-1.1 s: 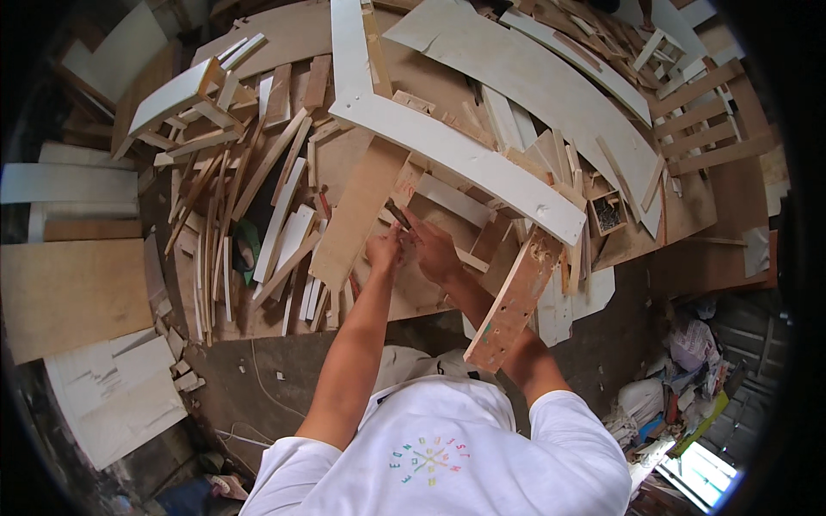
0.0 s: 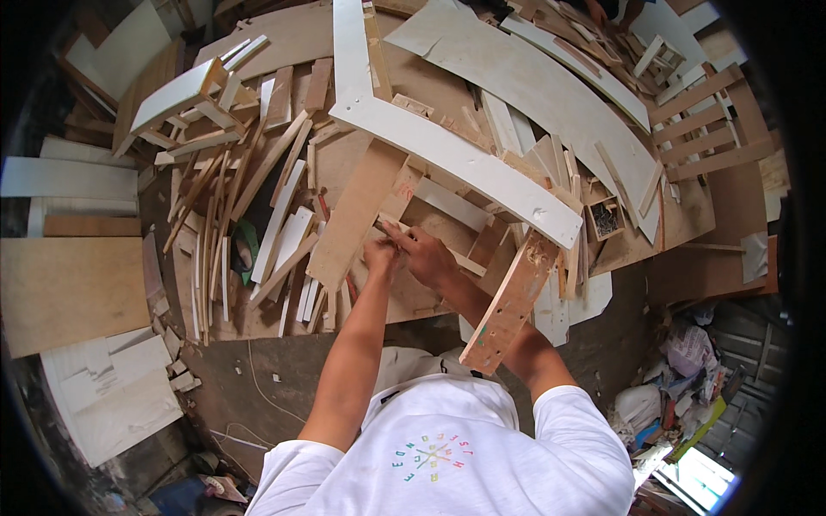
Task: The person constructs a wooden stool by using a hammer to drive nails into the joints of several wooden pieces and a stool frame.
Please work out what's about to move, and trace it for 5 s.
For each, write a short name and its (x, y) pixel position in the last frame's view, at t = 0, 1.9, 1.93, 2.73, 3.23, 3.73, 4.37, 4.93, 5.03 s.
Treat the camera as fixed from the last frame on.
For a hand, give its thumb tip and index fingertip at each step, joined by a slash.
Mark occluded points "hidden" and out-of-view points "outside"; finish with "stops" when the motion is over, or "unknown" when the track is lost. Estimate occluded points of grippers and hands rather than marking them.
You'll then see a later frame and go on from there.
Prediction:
hammer with wooden handle: (392, 231) (394, 223) (395, 220) (399, 217) (396, 235) (399, 225) (413, 226) (412, 239) (412, 242)
left hand: (394, 223)/(399, 240) (394, 224)/(402, 240) (395, 225)/(403, 240) (396, 224)/(403, 238) (391, 242)/(399, 240) (395, 232)/(403, 239) (393, 228)/(369, 216) (381, 222)/(390, 215) (387, 225)/(394, 217)
right hand: (400, 253)/(386, 224) (421, 237)/(396, 215) (421, 236)/(396, 214) (419, 230)/(399, 208) (423, 237)/(399, 226) (424, 228)/(404, 220) (420, 243)/(425, 228) (423, 245)/(439, 237) (412, 253)/(429, 245)

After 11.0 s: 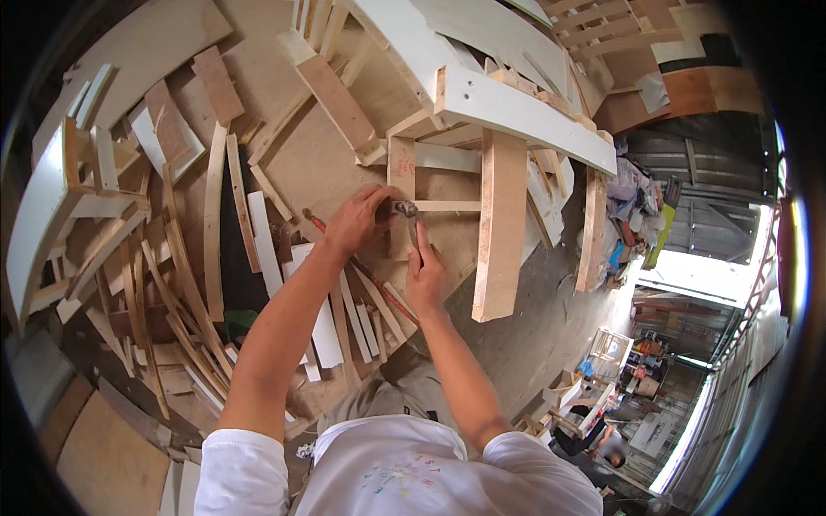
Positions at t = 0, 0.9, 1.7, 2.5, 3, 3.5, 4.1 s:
hammer with wooden handle: (413, 227) (423, 228) (480, 276) (573, 207) (564, 130) (549, 113) (549, 113)
left hand: (393, 219)/(395, 197) (390, 219)/(394, 188) (350, 208)/(348, 197) (554, 196)/(551, 189) (551, 138)/(551, 130) (534, 127)/(533, 124) (532, 128)/(529, 126)
right hand: (414, 247)/(423, 221) (417, 246)/(424, 222) (481, 291)/(483, 272) (568, 214)/(568, 216) (560, 134)/(560, 131) (551, 119)/(549, 117) (552, 117)/(547, 116)

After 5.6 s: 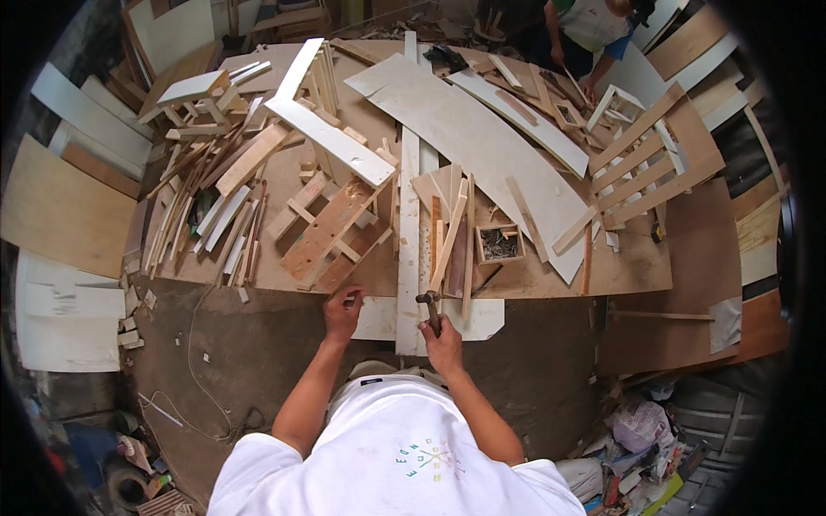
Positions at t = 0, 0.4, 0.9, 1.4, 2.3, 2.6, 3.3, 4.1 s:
hammer with wooden handle: (432, 313) (401, 323) (380, 315) (376, 307) (355, 277) (365, 281) stops
small metal nails: (350, 299) (334, 287) hidden hidden (355, 263) stops
left hand: (361, 292)/(361, 287) (344, 287)/(345, 281) (355, 256)/(359, 250) (353, 263)/(354, 258) stops
right hand: (422, 322)/(429, 325) (388, 336)/(392, 340) (371, 311)/(372, 314) (374, 324)/(373, 319) (348, 287)/(362, 282) stops

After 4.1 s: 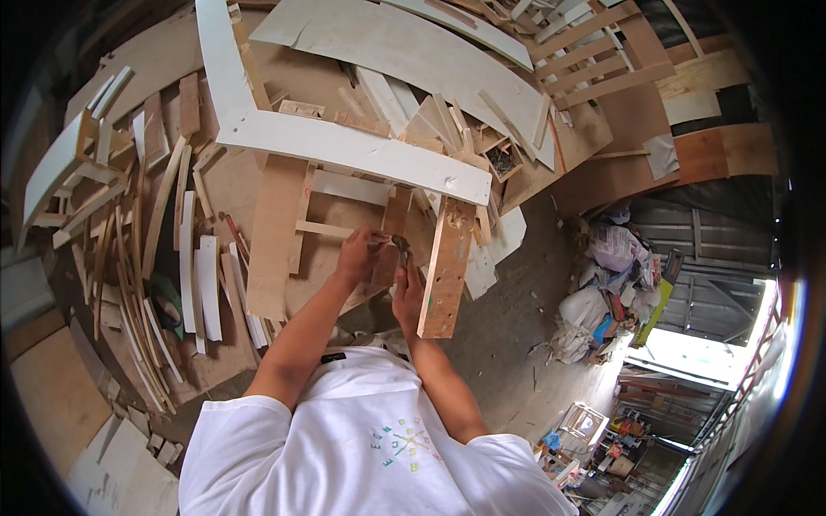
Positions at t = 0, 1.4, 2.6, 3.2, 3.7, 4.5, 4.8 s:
right hand: (397, 271)/(404, 255) (399, 275)/(414, 260) (396, 278)/(397, 273) (387, 275)/(393, 271) (389, 276)/(402, 269) (386, 281)/(399, 274) (382, 279)/(396, 272)

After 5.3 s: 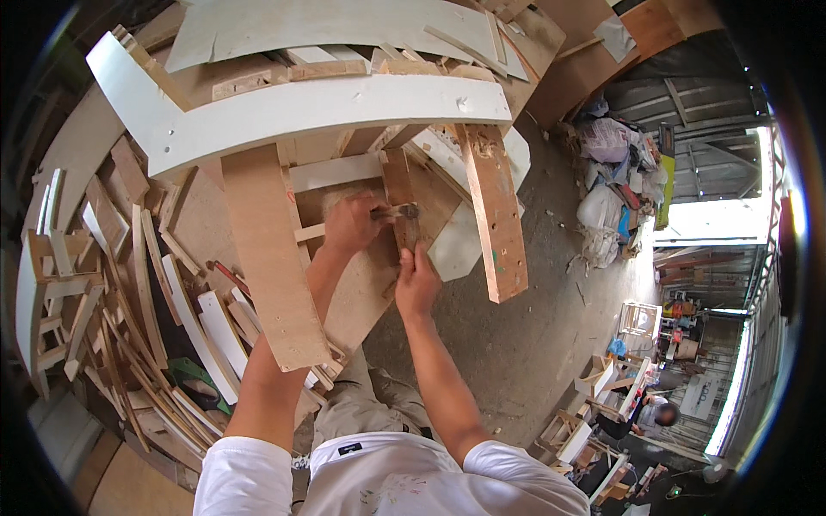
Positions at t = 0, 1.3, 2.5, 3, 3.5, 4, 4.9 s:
hammer with wooden handle: (412, 230) (419, 226) (488, 228) (517, 168) (496, 102) (488, 87) (490, 82)
left hand: (390, 219)/(382, 207) (389, 216)/(378, 206) (431, 240)/(427, 215) (505, 184)/(498, 176) (477, 110)/(472, 104) (456, 112)/(452, 112) (471, 107)/(466, 108)
right hand: (407, 250)/(418, 240) (415, 244)/(424, 234) (496, 241)/(490, 238) (521, 180)/(516, 185) (503, 112)/(504, 114) (499, 95)/(496, 96) (502, 93)/(499, 97)

